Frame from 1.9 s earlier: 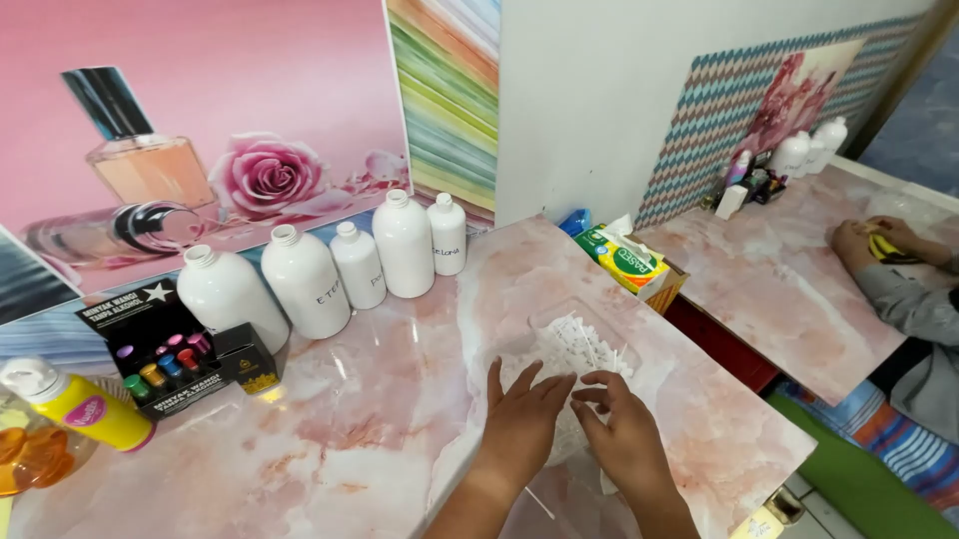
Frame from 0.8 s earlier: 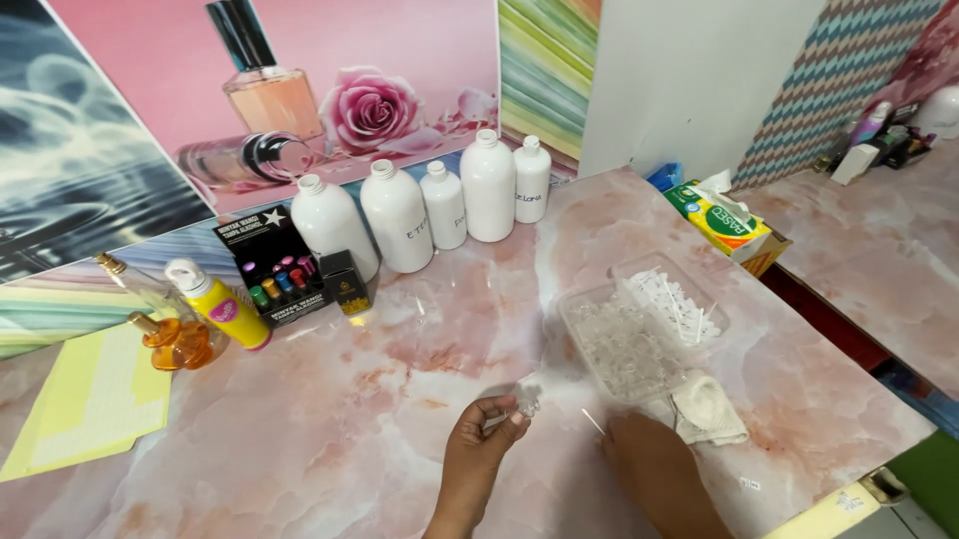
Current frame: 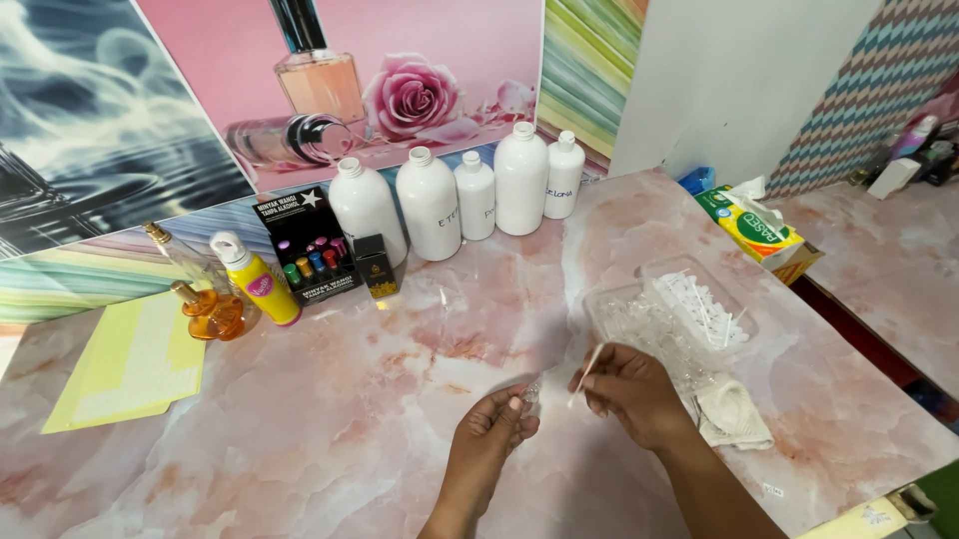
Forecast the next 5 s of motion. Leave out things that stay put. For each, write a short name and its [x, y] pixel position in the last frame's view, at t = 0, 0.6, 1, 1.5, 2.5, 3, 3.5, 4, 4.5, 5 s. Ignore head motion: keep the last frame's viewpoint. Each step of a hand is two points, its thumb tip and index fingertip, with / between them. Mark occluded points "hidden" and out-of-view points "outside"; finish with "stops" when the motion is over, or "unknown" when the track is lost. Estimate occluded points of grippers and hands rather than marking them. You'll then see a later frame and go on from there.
small clear glass vial: [529, 398] [527, 399] [529, 406] [525, 408] [511, 405] stops
white cotton swab: [584, 374] [577, 368] [567, 381] [552, 395] [522, 394] [521, 404] [523, 394] [520, 395] [527, 405] [526, 406]
left hand: [516, 402]/[526, 388] [516, 397]/[528, 392] [519, 405]/[528, 397] [522, 422]/[520, 395] [504, 421]/[495, 385] [500, 421]/[498, 391] stops
right hand: [584, 382]/[589, 377] [576, 371]/[589, 362] [566, 386]/[577, 373] [551, 400]/[552, 396] [545, 397]/[535, 380] [542, 407]/[536, 402] [539, 391]/[535, 388] [537, 392]/[535, 388] [535, 405]/[532, 405] [539, 407]/[533, 405]

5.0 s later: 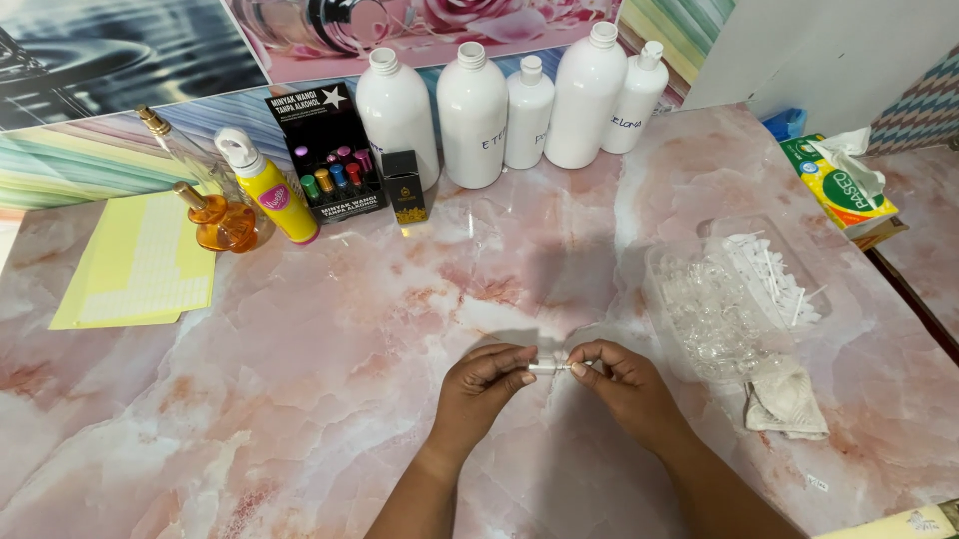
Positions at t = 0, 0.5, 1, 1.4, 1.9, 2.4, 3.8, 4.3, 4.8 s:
small clear glass vial: [542, 367] [540, 369] [539, 367] [533, 365] [528, 363] [524, 361] [542, 375] [539, 370] [537, 367]
left hand: [534, 378]/[534, 351] [530, 374]/[531, 357] [530, 381]/[532, 350] [523, 372]/[525, 350] [518, 370]/[520, 347] [515, 366]/[516, 342] [535, 384]/[523, 331] stops
right hand: [577, 368]/[570, 365] [580, 367]/[569, 359] [582, 364]/[570, 361] [600, 365]/[581, 359] [584, 359]/[575, 361] [589, 364]/[572, 367] [577, 367]/[569, 367] stops

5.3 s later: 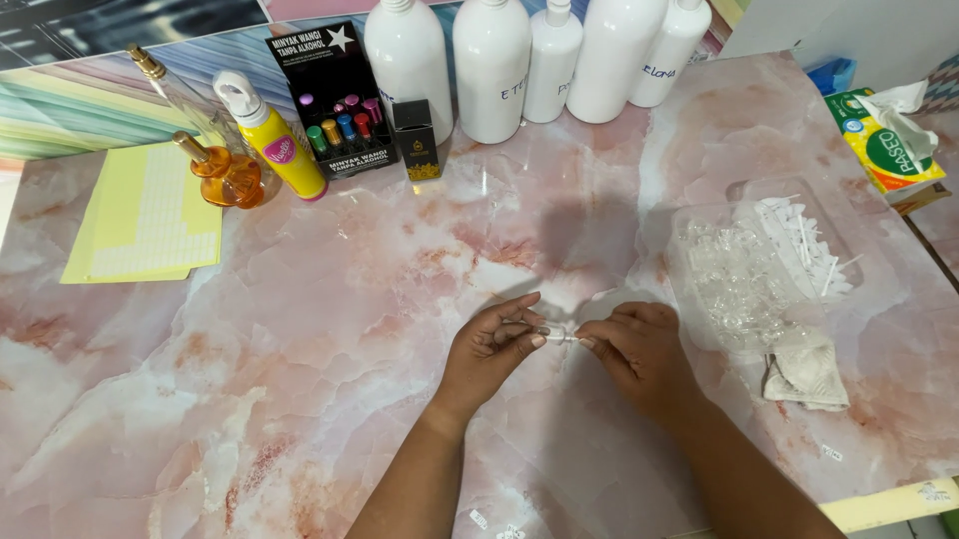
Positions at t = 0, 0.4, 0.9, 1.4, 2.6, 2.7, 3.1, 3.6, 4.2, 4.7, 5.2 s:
left hand: [541, 340]/[534, 297] [546, 340]/[539, 302] [539, 342]/[534, 299] [535, 339]/[528, 300] [535, 337]/[529, 297] [533, 339]/[527, 298] [544, 346]/[540, 305] [547, 347]/[545, 314] [553, 355]/[552, 335] [556, 356]/[554, 318] [553, 352]/[551, 312]
right hand: [587, 331]/[576, 333] [597, 338]/[584, 327] [592, 330]/[577, 333] [590, 336]/[577, 339] [610, 331]/[592, 328] [613, 327]/[597, 324] [596, 339]/[582, 331] [604, 340]/[589, 339] [604, 336]/[590, 332] [596, 334]/[586, 335] [596, 341]/[589, 341]

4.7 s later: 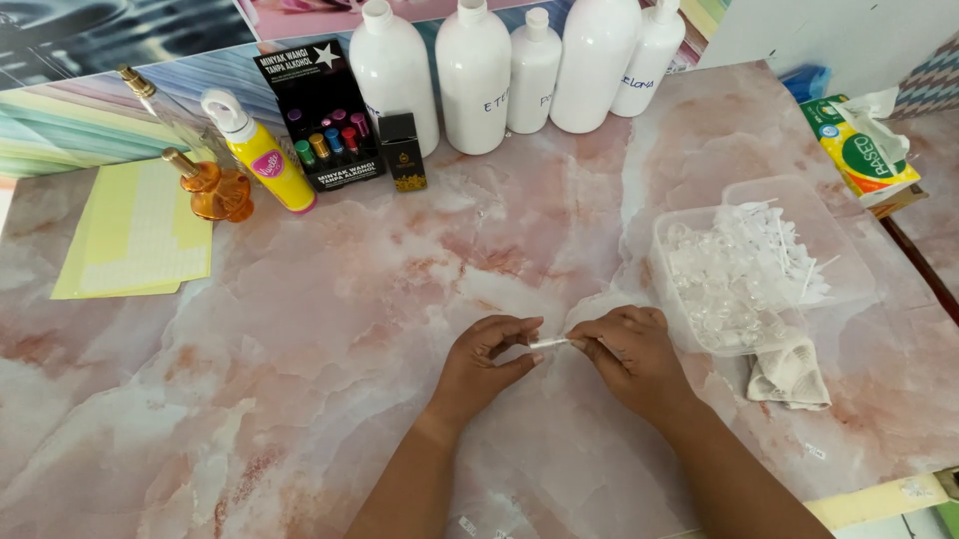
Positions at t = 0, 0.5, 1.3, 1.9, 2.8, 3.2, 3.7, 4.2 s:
small clear glass vial: [545, 344] [541, 347] [528, 333] [539, 339] [529, 337] [530, 335] [526, 338] [534, 344]
left hand: [541, 359]/[539, 321] [538, 355]/[536, 316] [529, 343]/[524, 306] [536, 355]/[531, 314] [529, 344]/[521, 305] [528, 348]/[523, 312] [529, 349]/[527, 319] [533, 360]/[537, 330]

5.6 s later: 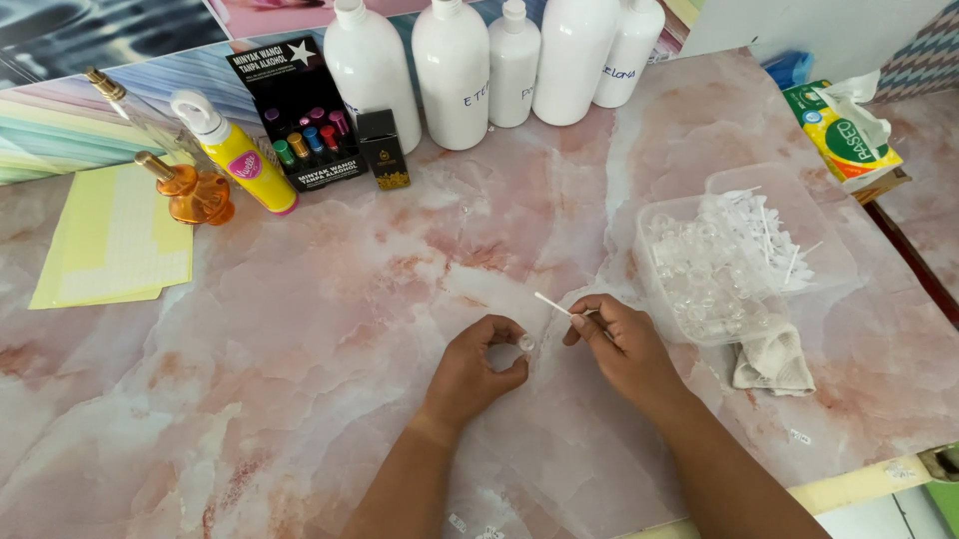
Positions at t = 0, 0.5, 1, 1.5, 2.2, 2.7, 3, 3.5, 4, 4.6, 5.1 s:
white cotton swab: [560, 308] [564, 329] [562, 339] [559, 343] [574, 349] stops
clear plastic tub of glass vials: [703, 269] [703, 269] [703, 269] [703, 269] [703, 269] [703, 269] [680, 269] [652, 257] stops
left hand: [527, 361]/[521, 335] [524, 358]/[519, 337] [525, 358]/[521, 335] [528, 361]/[523, 324] [572, 371]/[533, 311] [704, 398]/[721, 356] [691, 345]/[707, 335] [687, 334]/[703, 321] [818, 292]/[780, 269] [822, 311]/[776, 290] [797, 285]/[783, 268]
right hand: [579, 318]/[568, 320] [583, 332]/[581, 337] [578, 344]/[579, 345] [571, 349]/[577, 348] [639, 332]/[649, 298] [777, 300]/[775, 274] [744, 309]/[737, 263] [759, 296]/[749, 266] [811, 239]/[799, 218] [752, 259]/[743, 249] [800, 245]/[803, 232]

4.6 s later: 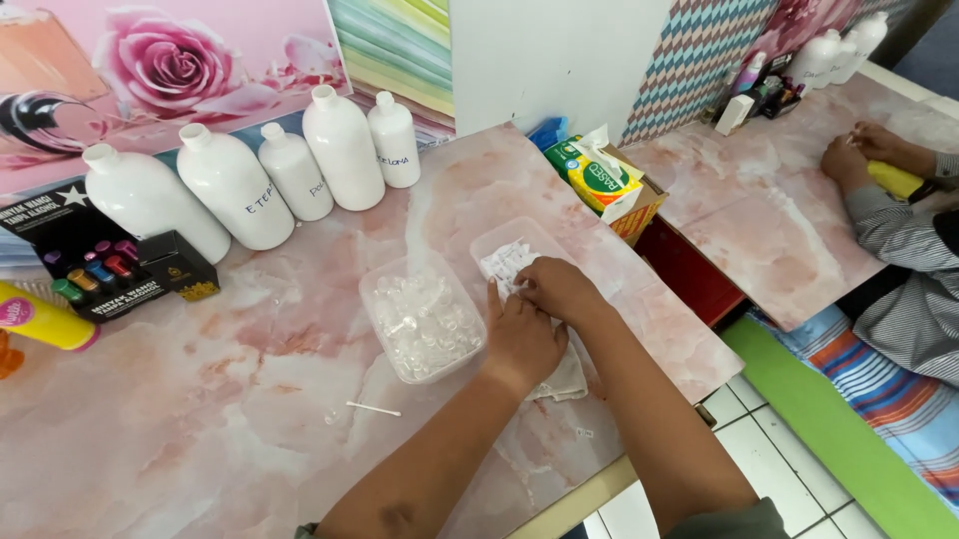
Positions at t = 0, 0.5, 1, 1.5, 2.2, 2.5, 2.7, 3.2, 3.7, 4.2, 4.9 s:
clear plastic tub of white stemmed caps: [520, 266] [514, 274] [492, 290] stops
folded white cloth: [562, 379] [562, 379] [562, 379] [562, 379] [562, 379] [562, 379] [541, 372] [542, 368] [486, 383] [466, 391] [450, 400]
small white cap with thin stem: hidden [530, 277] [427, 332] [337, 391] [321, 397] [316, 400] [322, 399] [333, 402] [360, 408] [366, 413] [394, 431]
left hand: [562, 325]/[540, 315] [539, 309]/[528, 297] [438, 333]/[418, 305] [346, 405]/[328, 378] [316, 405]/[300, 392] [307, 406]/[292, 396] [314, 406]/[302, 393] [333, 410]/[317, 396] [353, 420]/[345, 409] [361, 430]/[352, 412] [381, 443]/[381, 418]
right hand: [523, 293]/[519, 285] [530, 277]/[532, 266] [443, 335]/[433, 320] [347, 410]/[327, 388] [343, 415]/[324, 388] [432, 367]/[433, 356] [505, 360]/[515, 355] [526, 385]/[523, 358] [470, 383]/[454, 363] [453, 418]/[449, 382] [436, 400]/[422, 393]

